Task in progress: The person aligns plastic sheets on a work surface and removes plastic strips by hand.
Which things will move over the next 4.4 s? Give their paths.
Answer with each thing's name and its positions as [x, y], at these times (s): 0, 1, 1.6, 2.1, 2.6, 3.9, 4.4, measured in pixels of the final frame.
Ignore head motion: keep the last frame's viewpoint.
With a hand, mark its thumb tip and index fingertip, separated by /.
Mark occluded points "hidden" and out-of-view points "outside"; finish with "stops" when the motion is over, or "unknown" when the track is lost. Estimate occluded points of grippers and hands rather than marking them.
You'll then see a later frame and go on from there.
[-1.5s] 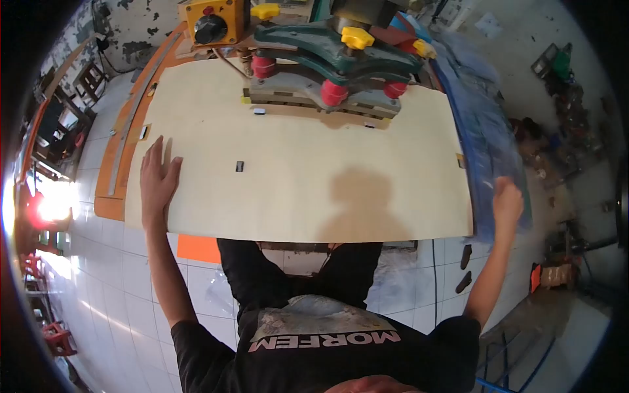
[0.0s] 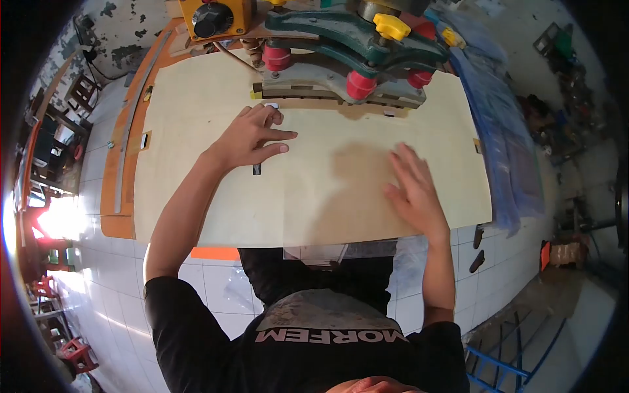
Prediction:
clear plastic sheet: [354, 182] [349, 186] [356, 189] [347, 184] [340, 181] [329, 184] [328, 179]
left hand: [283, 151]/[291, 135] [282, 150]/[289, 136] [280, 152]/[287, 137] [281, 152]/[286, 136] [266, 145]/[272, 136] [259, 142]/[264, 132] [258, 142]/[264, 133]
right hand: [388, 187]/[393, 155] [375, 313]/[383, 334] [387, 186]/[388, 161] [418, 186]/[420, 169] [406, 183]/[404, 167] [397, 185]/[403, 166] [397, 185]/[403, 166]

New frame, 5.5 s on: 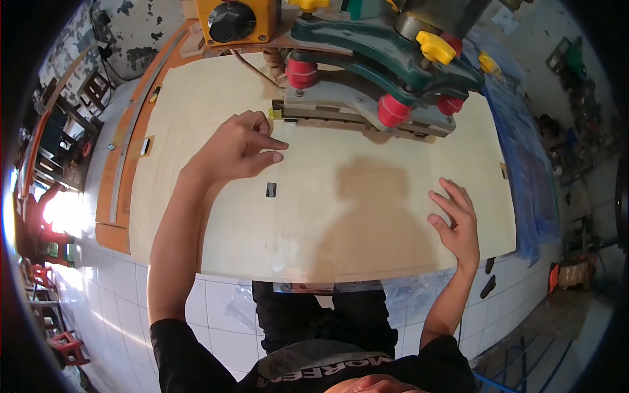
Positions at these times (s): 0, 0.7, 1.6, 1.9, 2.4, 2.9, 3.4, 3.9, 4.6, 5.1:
clear plastic sheet: [356, 204] [358, 205] [360, 208] [355, 201] [355, 190] [354, 189] [354, 189] [351, 187] [341, 193] [341, 192]

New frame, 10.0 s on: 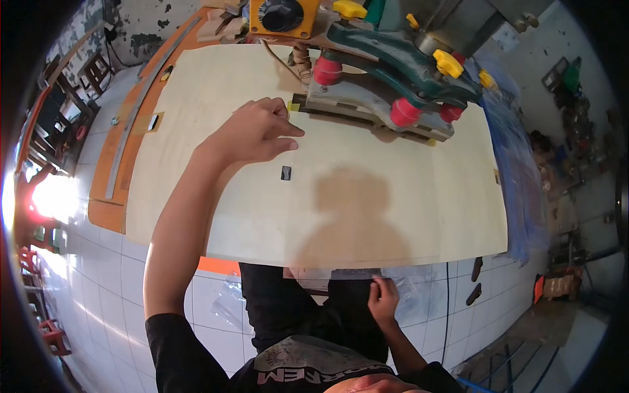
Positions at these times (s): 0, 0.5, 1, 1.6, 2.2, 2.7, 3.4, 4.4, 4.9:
left hand: [289, 149]/[297, 133] [291, 146]/[300, 132] [291, 145]/[301, 133] [294, 144]/[300, 132] [301, 179]/[306, 152] outside outside/[421, 385] [520, 257]/[528, 238] [515, 258]/[522, 243]
right hand: [370, 286]/[372, 277] [377, 325]/[374, 324] [384, 332]/[381, 333] [527, 236]/[535, 229] [522, 227]/[523, 229] [528, 222]/[526, 227] [520, 227]/[521, 227] [520, 228]/[519, 228] [527, 238]/[519, 230]

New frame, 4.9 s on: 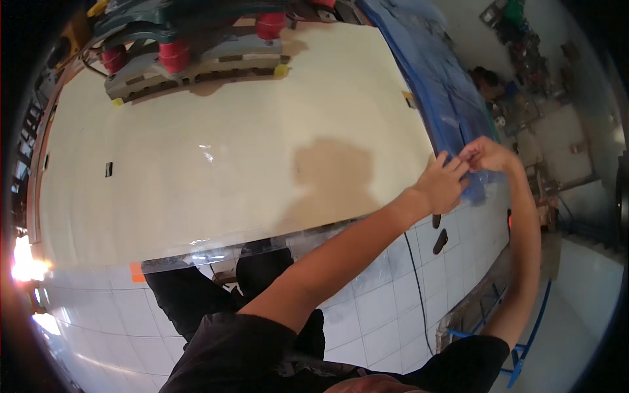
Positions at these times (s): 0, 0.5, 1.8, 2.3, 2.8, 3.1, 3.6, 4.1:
clear plastic sheet: [450, 116] [456, 114] [451, 114] [451, 114] [451, 114] [444, 81] [443, 99] [445, 96]
left hand: [459, 201]/[466, 180] [456, 202]/[462, 182] [426, 111]/[444, 126] [428, 111]/[445, 125] [421, 112]/[440, 120] [420, 113]/[450, 122] [430, 118]/[449, 127] [459, 115]/[453, 105]
right hand: [473, 171]/[459, 162] [520, 62]/[515, 54] [549, 385]/[515, 373] [561, 381]/[528, 384] [448, 90]/[453, 78] [424, 113]/[443, 98] [447, 98]/[445, 99] [450, 100]/[447, 103]

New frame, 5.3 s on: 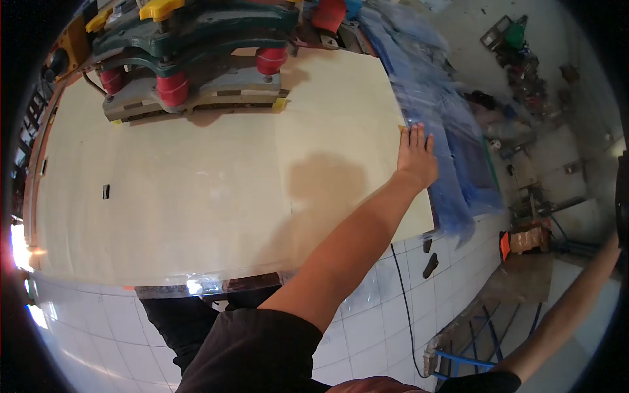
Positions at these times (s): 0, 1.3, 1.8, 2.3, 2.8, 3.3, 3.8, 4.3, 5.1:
clear plastic sheet: [462, 152] [347, 294] [343, 307] [351, 301] [409, 265] [447, 147] [427, 123] [398, 126] [398, 126]
narrow clear plastic strip: hidden hidden [316, 337] [245, 342] [205, 313] [209, 306] [213, 310] [215, 319] [221, 347]
left hand: [433, 156]/[429, 134] [428, 158]/[427, 151] [308, 340]/[320, 326] [227, 341]/[228, 339] [192, 309]/[197, 311] [193, 299]/[196, 295] [200, 297]/[202, 293] [206, 316]/[213, 309] [175, 370]/[175, 359]

